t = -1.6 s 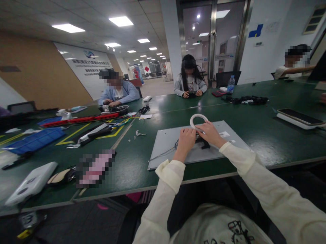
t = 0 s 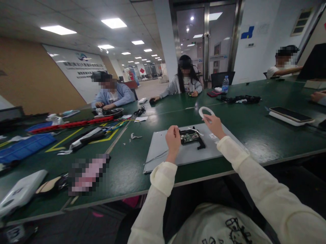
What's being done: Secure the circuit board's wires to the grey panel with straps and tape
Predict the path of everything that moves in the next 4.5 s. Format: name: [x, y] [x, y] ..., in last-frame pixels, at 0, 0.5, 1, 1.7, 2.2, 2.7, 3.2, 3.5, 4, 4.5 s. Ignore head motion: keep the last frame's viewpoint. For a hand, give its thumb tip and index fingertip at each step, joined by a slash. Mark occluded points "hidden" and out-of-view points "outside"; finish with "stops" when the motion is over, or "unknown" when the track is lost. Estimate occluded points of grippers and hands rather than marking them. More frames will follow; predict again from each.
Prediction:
white tape roll: [207, 114] [216, 121] stops
strip of white tape: [178, 129] [185, 129] [191, 129] [192, 130] [194, 129] [192, 131] [192, 131] [194, 132] [200, 138] [201, 139]
left hand: [179, 128]/[182, 132] [185, 133]/[187, 129] [188, 134]/[190, 128] [189, 136]/[192, 127] [191, 135]/[190, 129] [191, 135]/[192, 136] [191, 135]/[192, 137] [192, 135]/[194, 135] [197, 139]/[198, 135] [196, 140]/[196, 139]
right hand: [202, 120]/[201, 117] [216, 124]/[212, 121] [201, 124]/[198, 120] [192, 136]/[189, 134] [197, 126]/[198, 127] [195, 129]/[194, 118] [195, 133]/[197, 134] [197, 131]/[199, 135] [203, 136]/[208, 142] [204, 136]/[207, 140]

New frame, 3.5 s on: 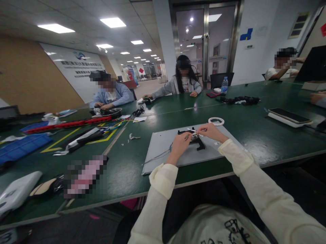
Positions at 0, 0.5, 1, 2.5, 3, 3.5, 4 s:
strip of white tape: [194, 133] [200, 139] [200, 139] stops
left hand: [191, 135]/[193, 136] [196, 140]/[198, 136] [195, 140]/[196, 140] [198, 141]/[198, 140] [197, 142]/[198, 141] [197, 142]/[198, 141] [199, 141]/[198, 141]
right hand: [196, 132]/[198, 135] [202, 136]/[208, 142] [203, 136]/[206, 141] [203, 139]/[207, 142] stops

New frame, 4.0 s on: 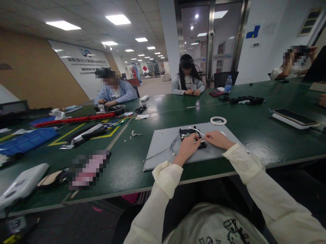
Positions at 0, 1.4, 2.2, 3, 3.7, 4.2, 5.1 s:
right hand: [205, 138]/[207, 141] [204, 137]/[207, 140] [205, 139]/[208, 141] [204, 140]/[206, 140] [206, 139]/[205, 136] [207, 136]/[205, 134] [206, 140]/[206, 137]

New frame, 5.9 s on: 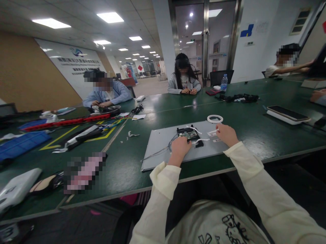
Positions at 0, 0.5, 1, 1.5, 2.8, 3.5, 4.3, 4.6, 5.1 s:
white tape roll: [215, 119] [215, 119] [216, 121] [214, 115] [194, 135] [194, 136] [193, 136] [195, 133] [195, 132]
left hand: [190, 141]/[186, 143] [189, 142]/[187, 143] [188, 142]/[188, 143] [189, 138]/[188, 138] [191, 134]/[194, 138] [190, 132]/[193, 139] [192, 132]/[194, 132] [189, 131]/[186, 125] [190, 132]/[192, 127]
right hand: [219, 131]/[217, 129] [220, 128]/[218, 124] [217, 126]/[216, 124] [213, 120]/[211, 118] [199, 131]/[197, 138] [200, 132]/[200, 138] [199, 132]/[199, 137] [197, 133]/[196, 136] [194, 136]/[193, 135]

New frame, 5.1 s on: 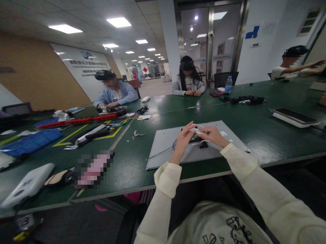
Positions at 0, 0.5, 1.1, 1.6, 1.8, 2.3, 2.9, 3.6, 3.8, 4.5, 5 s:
white tape roll: [201, 131] [199, 127] [201, 128] [203, 131] [205, 131] [207, 130] [207, 127] [207, 125] [207, 124] [206, 130] [205, 128]
left hand: [195, 132]/[197, 127] [193, 130]/[194, 126] [191, 130]/[193, 129] [190, 130]/[191, 129] [187, 129]/[188, 128] [186, 128]/[187, 127] [184, 128]/[181, 124] [187, 129]/[180, 122] [186, 129]/[181, 122] [182, 127]/[178, 123] [182, 128]/[178, 123]
right hand: [199, 136]/[198, 135] [198, 135]/[198, 134] [198, 133]/[198, 132] [198, 132]/[198, 133] [201, 130]/[199, 134] [201, 129]/[205, 133] [203, 128]/[203, 131] [203, 128]/[204, 128] [203, 127]/[204, 128] [203, 130]/[201, 130] [203, 128]/[200, 127]

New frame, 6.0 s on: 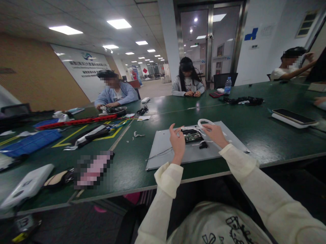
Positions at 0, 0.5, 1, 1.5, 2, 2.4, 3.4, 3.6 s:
white tape roll: [206, 126] [205, 126] [201, 126] [200, 126] [198, 127] [199, 124] [219, 112] [228, 119]
strip of white tape: [190, 127] [189, 128] [194, 132] [194, 132] [194, 132] [194, 132] hidden hidden
left hand: [181, 133]/[176, 124] [181, 133]/[174, 123] [194, 136]/[194, 130] [195, 137]/[196, 138] [195, 137]/[196, 139] [194, 135]/[195, 138] [187, 134]/[188, 136] [188, 134]/[188, 136]
right hand: [203, 129]/[201, 126] [202, 131]/[199, 127] [199, 134]/[195, 131] [199, 135]/[195, 132] [198, 136]/[193, 133] [198, 135]/[193, 131] [217, 120]/[213, 116] [224, 127]/[220, 122]

